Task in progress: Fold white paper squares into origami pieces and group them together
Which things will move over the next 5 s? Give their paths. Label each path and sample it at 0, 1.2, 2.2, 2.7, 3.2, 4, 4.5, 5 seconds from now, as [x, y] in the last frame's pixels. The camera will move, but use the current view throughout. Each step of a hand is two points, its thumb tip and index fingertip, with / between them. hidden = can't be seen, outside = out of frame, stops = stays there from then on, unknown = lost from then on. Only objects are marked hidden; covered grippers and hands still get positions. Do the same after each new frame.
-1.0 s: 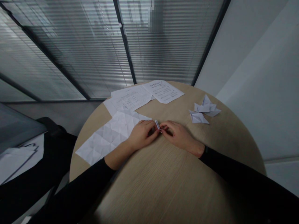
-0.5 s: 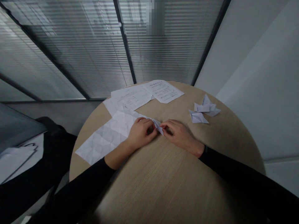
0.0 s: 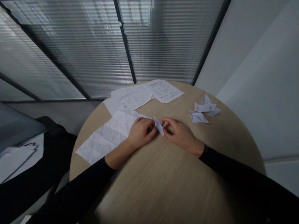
small white folded origami piece: [159, 126] [161, 128] [162, 129] [160, 128] [162, 128] [162, 134] [163, 135] [162, 130]
left hand: [156, 129]/[154, 130] [157, 129]/[156, 127] [160, 131]/[158, 129] [161, 132]/[157, 127] [160, 131]/[160, 129] [160, 130]/[159, 133] [160, 132]/[158, 136] [155, 124]/[156, 128]
right hand: [164, 130]/[160, 123] [166, 126]/[161, 125] [163, 128]/[163, 128] [163, 129]/[166, 127] [162, 130]/[161, 128] [161, 131]/[161, 130] [163, 131]/[164, 132] [168, 124]/[168, 125]

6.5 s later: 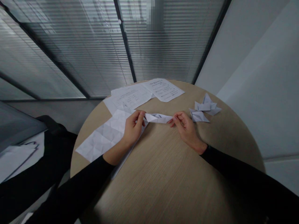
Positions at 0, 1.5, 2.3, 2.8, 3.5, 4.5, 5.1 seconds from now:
small white folded origami piece: [158, 118] [188, 110] stops
creased white paper sheet: [112, 135] [112, 135] [110, 136] [116, 132] [128, 131] [153, 143] [155, 155]
left hand: [144, 112]/[146, 119] [148, 116]/[150, 124] [148, 119]/[146, 117] [151, 123]/[147, 125] [144, 124]/[144, 117] [153, 130]/[152, 119] [153, 128]/[152, 122]
right hand: [173, 117]/[173, 120] [196, 110]/[196, 109] [167, 141]/[161, 132] [166, 140]/[159, 131] [167, 138]/[161, 127] [172, 130]/[167, 124] [170, 132]/[167, 123]

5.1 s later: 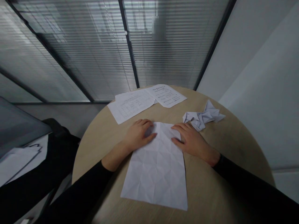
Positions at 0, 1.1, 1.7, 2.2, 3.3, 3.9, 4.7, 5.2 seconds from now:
creased white paper sheet: [158, 162] [164, 166] [164, 152] [158, 161] [161, 143] [160, 134] [158, 128] [163, 128]
left hand: [156, 134]/[155, 127] [152, 126]/[153, 120] [153, 129]/[151, 129] [154, 131]/[157, 132] [148, 127]/[147, 128] [145, 123]/[144, 123] [138, 118]/[142, 121] [146, 133]/[151, 128]
right hand: [173, 138]/[169, 129] [172, 136]/[171, 125] [186, 123]/[184, 120] [174, 135]/[173, 123] [180, 129]/[180, 130] [181, 128]/[183, 114] [170, 149]/[165, 136] [173, 141]/[170, 131]

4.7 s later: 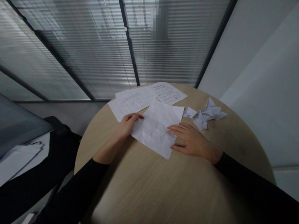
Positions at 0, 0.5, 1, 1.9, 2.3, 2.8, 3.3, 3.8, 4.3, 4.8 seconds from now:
creased white paper sheet: [158, 126] [163, 126] [162, 122] [162, 129] [164, 130] [163, 132] [161, 133] [162, 131] [164, 125] [163, 123]
left hand: [138, 116]/[142, 119] [147, 131]/[152, 126] [149, 123]/[147, 124] [156, 144]/[160, 124] [155, 150]/[159, 125] [150, 128]/[152, 124] [154, 131]/[153, 120] [154, 131]/[154, 125] unknown
right hand: [171, 147]/[165, 134] [173, 139]/[171, 129] [182, 151]/[174, 128] [166, 148]/[164, 127] [175, 134]/[173, 121] [173, 138]/[173, 138] [171, 150]/[165, 148] [170, 148]/[166, 140] [176, 134]/[174, 134] [171, 140]/[163, 127]

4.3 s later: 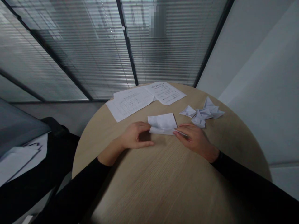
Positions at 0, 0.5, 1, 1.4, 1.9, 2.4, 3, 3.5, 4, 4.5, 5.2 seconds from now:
creased white paper sheet: [162, 124] [161, 123] [165, 125] [164, 127] [164, 130] [164, 132] [167, 138] [163, 144] [167, 139] [163, 139] [164, 140]
right hand: [175, 133]/[173, 133] [169, 139]/[161, 126] [164, 153]/[158, 133] [167, 139]/[167, 120] [172, 134]/[171, 132] [169, 138]/[167, 128] [177, 130]/[169, 124] [171, 135]/[169, 123] [176, 128]/[173, 125] [172, 136]/[164, 137] [173, 135]/[164, 133]

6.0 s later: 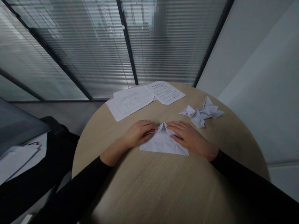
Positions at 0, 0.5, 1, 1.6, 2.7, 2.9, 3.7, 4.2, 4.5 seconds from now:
creased white paper sheet: [164, 139] [164, 141] [164, 142] [163, 137] [163, 136] [163, 136] [165, 135] stops
left hand: [155, 134]/[157, 132] [157, 139]/[161, 137] [155, 141]/[161, 142] [155, 145]/[159, 139] [156, 137]/[155, 129] [155, 133]/[153, 129] [148, 135]/[154, 138] [151, 132]/[156, 132] [150, 131]/[156, 122]
right hand: [171, 136]/[164, 128] [170, 138]/[161, 128] [170, 141]/[162, 141] [171, 151]/[164, 139] [171, 138]/[168, 126] [173, 134]/[172, 130] [181, 136]/[173, 137] [177, 132]/[169, 126] [179, 131]/[172, 120]

